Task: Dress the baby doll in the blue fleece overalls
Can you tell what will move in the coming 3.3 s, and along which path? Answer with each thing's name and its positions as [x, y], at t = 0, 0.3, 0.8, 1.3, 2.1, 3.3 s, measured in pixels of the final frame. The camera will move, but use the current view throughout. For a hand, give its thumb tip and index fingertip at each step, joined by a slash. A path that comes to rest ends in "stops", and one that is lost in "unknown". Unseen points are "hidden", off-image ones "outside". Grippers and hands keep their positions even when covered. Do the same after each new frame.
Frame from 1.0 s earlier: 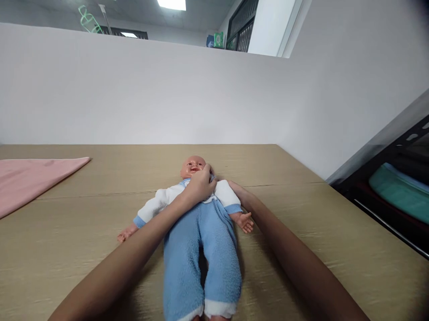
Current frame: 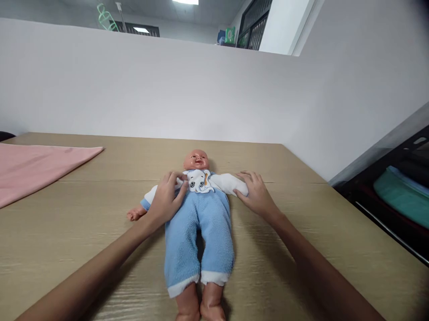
left hand: [187, 182]/[186, 181] [176, 195]/[173, 199] [178, 192]/[174, 195] [179, 206]/[172, 200] [162, 288]/[167, 269] [224, 182]/[229, 175]
right hand: [235, 190]/[233, 178] [220, 196]/[222, 199] [218, 191]/[221, 188] [222, 248]/[230, 217] [232, 294]/[233, 267] [243, 171]/[239, 179]

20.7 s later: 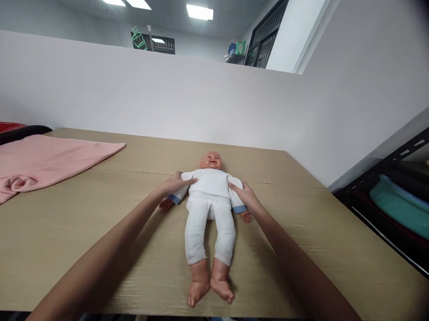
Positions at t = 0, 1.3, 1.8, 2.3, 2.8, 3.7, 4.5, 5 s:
blue fleece overalls: hidden hidden hidden outside outside [220, 239] [220, 251] [215, 259]
left hand: [197, 179]/[185, 178] [206, 259]/[207, 230] unknown

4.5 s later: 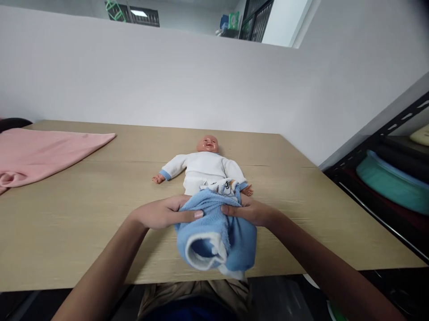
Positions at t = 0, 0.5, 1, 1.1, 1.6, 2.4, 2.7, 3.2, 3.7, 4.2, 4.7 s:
blue fleece overalls: [216, 225] [212, 232] [204, 246] [203, 248] [201, 249] [206, 237] [206, 236] [209, 231] [217, 235] [218, 227] [216, 225]
left hand: [204, 217]/[204, 223] [196, 248]/[187, 250] [185, 245]/[186, 233] [184, 248]/[184, 236] [185, 253]/[187, 230] [184, 239]/[190, 218] [182, 228]/[184, 222] [179, 216]/[180, 215] [221, 222]/[220, 194] [218, 222]/[222, 214] [218, 214]/[220, 214]
right hand: [220, 211]/[204, 204] [210, 237]/[205, 223] unknown

